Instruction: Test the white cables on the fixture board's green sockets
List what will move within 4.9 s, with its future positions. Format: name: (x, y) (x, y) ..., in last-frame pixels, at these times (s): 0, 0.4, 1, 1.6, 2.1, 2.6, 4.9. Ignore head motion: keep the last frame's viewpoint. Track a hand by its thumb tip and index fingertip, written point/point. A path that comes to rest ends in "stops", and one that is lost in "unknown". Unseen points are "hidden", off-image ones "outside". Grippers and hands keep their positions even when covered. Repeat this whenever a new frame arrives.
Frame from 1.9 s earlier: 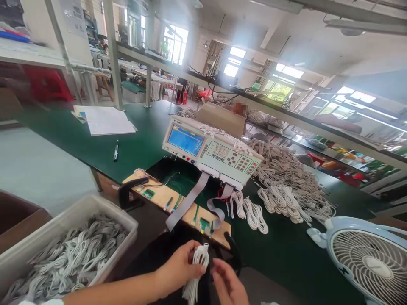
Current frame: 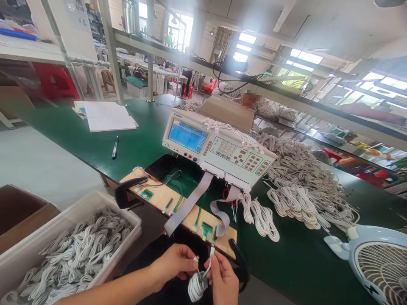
coiled white cable: (198, 285) (197, 280) (195, 265) (187, 268) (186, 274) (185, 271) (191, 280)
gray ribbon cable with green socket board: (172, 225) (172, 225) (172, 225) (180, 237) (191, 237) stops
left hand: (199, 264)/(195, 261) (198, 256)/(193, 257) (191, 270)/(186, 272) (179, 245)/(181, 241) (193, 245)/(188, 242) (191, 246)/(186, 244) (190, 244)/(185, 242)
right hand: (211, 256)/(210, 251) (213, 249)/(210, 248) (189, 274)/(191, 261) (189, 277)/(188, 263) (190, 286)/(184, 275) (191, 286)/(183, 274) (210, 263)/(211, 258)

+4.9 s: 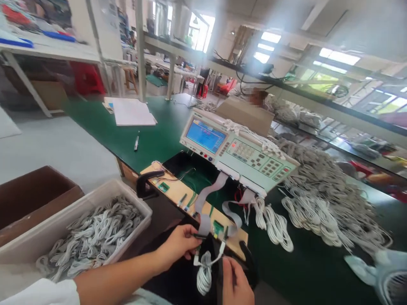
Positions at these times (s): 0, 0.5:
coiled white cable: (204, 274) (209, 283)
left hand: (205, 240)/(199, 238) (205, 244)/(202, 247)
right hand: (222, 262)/(223, 258) (225, 247)/(215, 248)

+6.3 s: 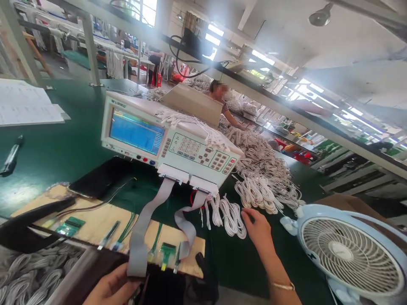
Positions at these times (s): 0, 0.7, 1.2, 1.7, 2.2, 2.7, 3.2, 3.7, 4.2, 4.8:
coiled white cable: hidden hidden hidden outside outside outside (145, 299) outside outside outside
gray ribbon cable with green socket board: hidden (137, 294) (138, 281) (138, 278) (126, 275) (126, 275) (126, 275) (134, 267) (125, 273) (135, 266)
right hand: (246, 213)/(244, 210) outside unknown

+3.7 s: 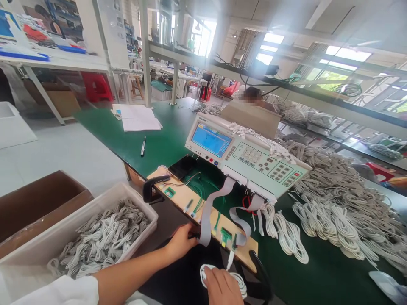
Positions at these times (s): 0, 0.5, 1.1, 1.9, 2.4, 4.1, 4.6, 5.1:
coiled white cable: (221, 278) (207, 277) (209, 271) (210, 272) (210, 270) hidden hidden (211, 265)
gray ribbon cable with green socket board: (204, 239) (208, 235) (210, 235) (211, 237) (210, 235) (211, 231) (217, 232) (213, 233)
left hand: (200, 242)/(201, 232) (213, 245)/(210, 242) (212, 246)/(209, 242) (212, 247)/(208, 244) (212, 246)/(207, 242) (212, 245)/(202, 237) (211, 247)/(205, 244) (213, 250)/(205, 250)
right hand: (209, 279)/(205, 268) (212, 284)/(208, 272) (212, 284)/(207, 271) (215, 290)/(208, 273) (214, 287)/(207, 270) unknown

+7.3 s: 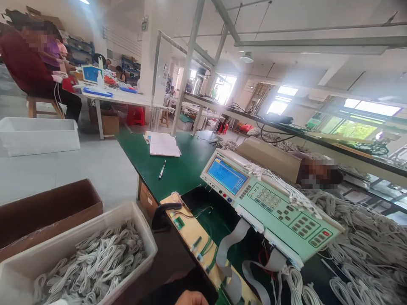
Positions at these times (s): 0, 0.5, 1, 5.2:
gray ribbon cable with green socket board: (231, 292) outside outside outside

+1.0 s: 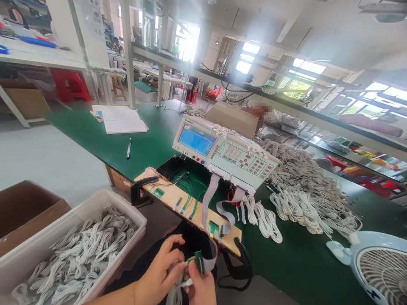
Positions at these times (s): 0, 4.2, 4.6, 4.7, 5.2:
coiled white cable: hidden (194, 269) (198, 270) (203, 278) (214, 281)
gray ribbon cable with green socket board: (205, 263) (215, 232) stops
left hand: (183, 263)/(183, 268) (199, 263)/(195, 268) (198, 255)/(196, 252) (202, 260)/(202, 260) (213, 245)/(211, 242)

